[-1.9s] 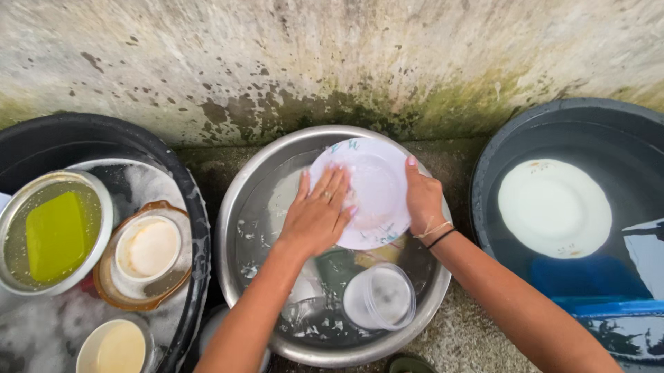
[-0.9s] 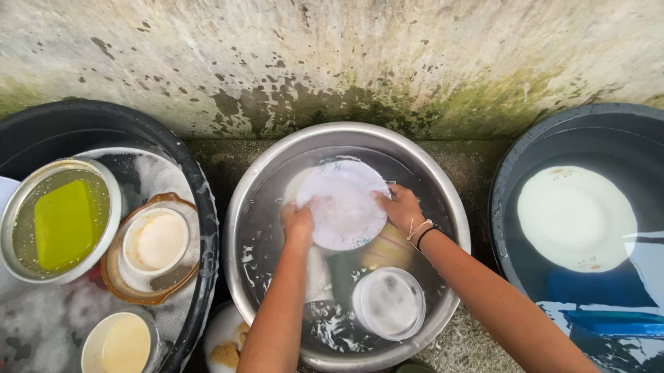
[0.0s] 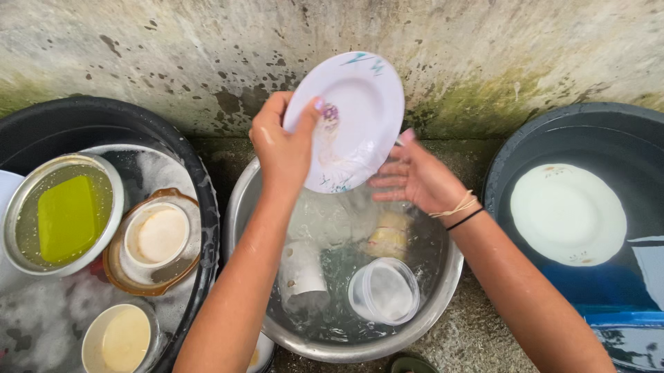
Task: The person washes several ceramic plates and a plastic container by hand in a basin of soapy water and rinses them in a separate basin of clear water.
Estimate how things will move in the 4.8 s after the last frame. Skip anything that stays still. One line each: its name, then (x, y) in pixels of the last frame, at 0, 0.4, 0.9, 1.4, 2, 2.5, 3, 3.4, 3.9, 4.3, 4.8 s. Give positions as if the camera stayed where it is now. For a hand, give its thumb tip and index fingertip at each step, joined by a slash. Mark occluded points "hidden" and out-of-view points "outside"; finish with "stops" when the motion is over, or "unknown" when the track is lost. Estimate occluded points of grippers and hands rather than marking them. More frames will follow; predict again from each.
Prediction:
pale lilac plate with floral pattern: (343, 122) (397, 163) (394, 188) (394, 173) (398, 197) (376, 183) (394, 155) (341, 183) (348, 209) (360, 199) (354, 204)
left hand: (316, 102)/(310, 102) (336, 198)/(354, 161) (334, 140)/(354, 152) (311, 144)/(312, 147) (352, 124)/(384, 120) (405, 167)/(394, 129) (425, 199)/(423, 160) (278, 153)/(301, 151) (308, 185)/(308, 177) (379, 199)/(359, 172) (375, 189)/(357, 158)
right hand: (407, 132)/(374, 155) (442, 127)/(430, 102) (394, 159)/(383, 146) (397, 151)/(390, 136) (406, 141)/(400, 157) (420, 138)/(409, 151) (460, 132)/(445, 139) (382, 189)/(378, 193) (372, 183)/(377, 178) (395, 173)/(385, 181) (394, 169)/(385, 185)

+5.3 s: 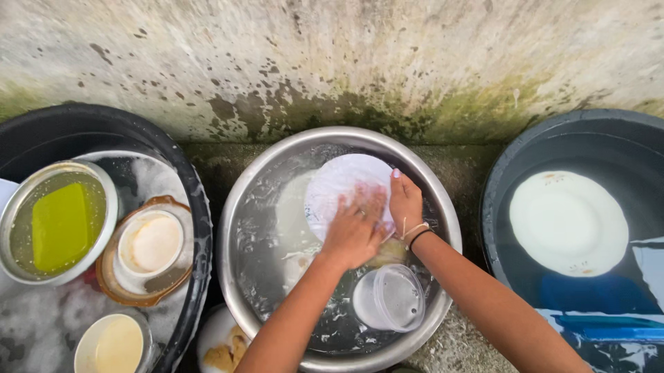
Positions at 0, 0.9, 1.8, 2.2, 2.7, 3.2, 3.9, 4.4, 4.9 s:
pale lilac plate with floral pattern: (353, 202) (348, 198) (351, 195) (330, 190) (352, 196) (353, 198) (353, 169) (396, 146) (509, 181)
left hand: (381, 219)/(378, 191) (375, 209)/(360, 188) (372, 208)/(362, 177) (357, 201)/(339, 179) (372, 207)/(363, 178) (324, 197)/(300, 173) (314, 173)/(312, 170) (340, 153)/(343, 145) (500, 223)/(477, 164)
right hand: (397, 171)/(386, 179) (396, 172)/(391, 202) (397, 176)/(389, 199) (391, 182)/(383, 193) (385, 188)/(378, 193) (388, 188)/(382, 196) (393, 168)/(387, 169) (450, 145)/(441, 139) (552, 170)/(566, 158)

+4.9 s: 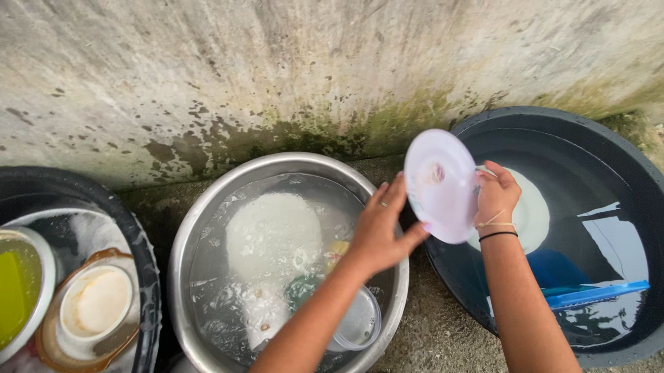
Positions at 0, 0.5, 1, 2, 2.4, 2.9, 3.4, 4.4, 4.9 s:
pale lilac plate with floral pattern: (442, 186) (494, 205) (508, 210) (478, 219) stops
plain white ceramic plate: (273, 237) (273, 237) (273, 237) (282, 236) (280, 232) (264, 207) (290, 224) (309, 230) (316, 227)
left hand: (427, 226)/(402, 177) (460, 250)/(443, 209) (390, 216)/(379, 182) (249, 249)/(240, 253) (239, 233)/(233, 241) (224, 198)/(220, 206) (246, 224)/(241, 223) (321, 277)/(323, 240) (306, 227)/(297, 198)
right hand: (475, 171)/(486, 160) (460, 192)/(472, 167) (460, 178)/(468, 170) (324, 232)/(331, 231) (322, 230)/(329, 226) (304, 207)/(306, 212) (328, 193)/(336, 203) (356, 202)/(344, 221) (361, 198)/(348, 215)

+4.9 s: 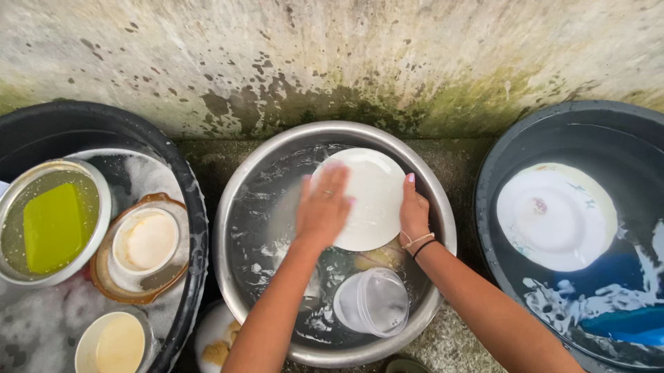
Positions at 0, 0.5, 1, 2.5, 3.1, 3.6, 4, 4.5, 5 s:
plain white ceramic plate: (359, 199) (353, 208) (356, 210) (351, 201) (350, 198) (348, 196) (343, 196) (336, 204) (332, 161)
left hand: (352, 198)/(348, 166) (325, 190)/(323, 188) (374, 198)/(357, 165) (382, 210)/(371, 174) (373, 199)/(359, 167) (372, 193)/(361, 159) (335, 186)/(310, 156) (305, 187)/(303, 193) (308, 145)/(304, 142)
right hand: (411, 177)/(392, 192) (382, 188)/(376, 192) (403, 180)/(386, 199) (404, 176)/(384, 197) (399, 181)/(380, 194) (397, 177)/(379, 195) (387, 180)/(371, 192) (371, 198)/(367, 200) (407, 129)/(364, 155)

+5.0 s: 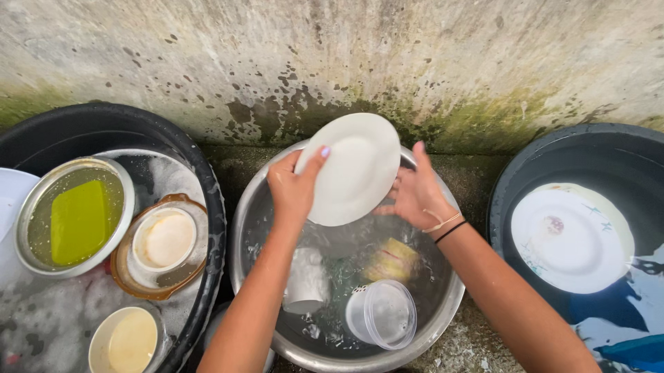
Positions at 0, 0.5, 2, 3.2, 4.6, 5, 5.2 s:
plain white ceramic plate: (348, 170) (382, 193) (381, 188) (379, 195) (383, 204) (331, 233) (327, 232)
left hand: (325, 155)/(321, 152) (346, 233)/(365, 198) (417, 212)/(415, 176) (358, 175)/(338, 149) (380, 221)/(367, 187) (271, 198)/(315, 190) (268, 202)/(304, 192)
right hand: (419, 144)/(376, 168) (410, 164)/(396, 163) (436, 151)/(404, 157) (428, 160)/(395, 169) (426, 175)/(399, 179) (327, 270)/(314, 238) (339, 272)/(307, 248)

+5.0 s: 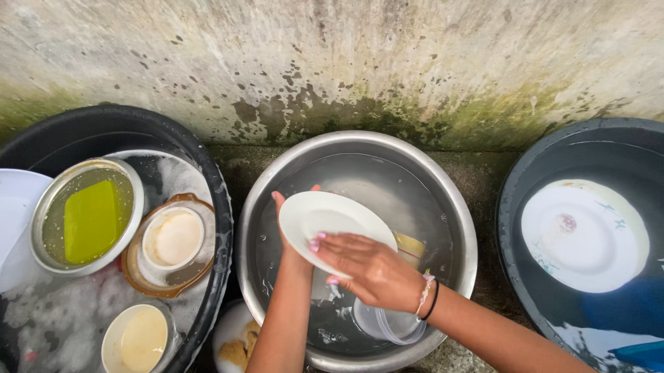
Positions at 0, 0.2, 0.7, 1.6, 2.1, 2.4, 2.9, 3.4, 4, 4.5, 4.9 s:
plain white ceramic plate: (337, 232) (332, 230) (345, 223) (348, 209) (350, 212) stops
left hand: (275, 196)/(319, 187) (272, 200)/(308, 190) (296, 207)/(304, 192) (293, 204)/(317, 200) (294, 203)/(317, 197) (294, 203)/(316, 198) (298, 202)/(320, 199) stops
right hand: (334, 271)/(320, 239) (346, 273)/(313, 249) (348, 284)/(330, 229) (332, 214)/(325, 182) (328, 236)/(315, 207) (333, 220)/(317, 204) (339, 219)/(320, 203) (339, 202)/(328, 200) (339, 203)/(339, 210) (338, 203)/(345, 196) (340, 216)/(328, 188)

